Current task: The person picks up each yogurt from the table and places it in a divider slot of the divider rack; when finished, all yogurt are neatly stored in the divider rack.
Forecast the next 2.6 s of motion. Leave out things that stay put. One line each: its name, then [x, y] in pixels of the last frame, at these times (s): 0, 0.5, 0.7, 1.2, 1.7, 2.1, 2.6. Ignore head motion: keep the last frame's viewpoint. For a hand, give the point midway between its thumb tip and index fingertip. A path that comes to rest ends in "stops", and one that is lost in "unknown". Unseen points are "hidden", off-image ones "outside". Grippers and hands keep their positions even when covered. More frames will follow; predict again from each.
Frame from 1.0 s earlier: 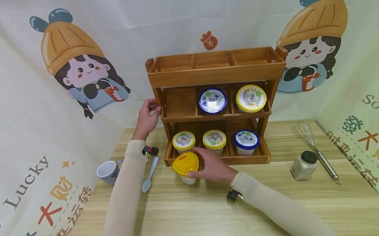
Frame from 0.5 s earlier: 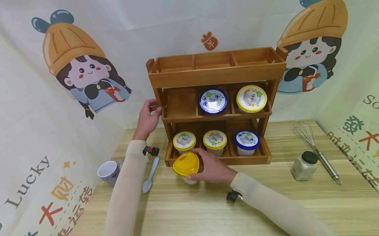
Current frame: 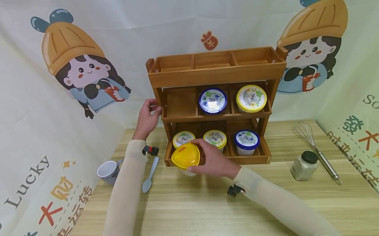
yogurt cup with triangular yellow lid: [186, 158] [183, 137] [181, 126] [174, 110] [174, 101] stops
right hand: [185, 152] [183, 133] [181, 124] [175, 109] [175, 101] stops

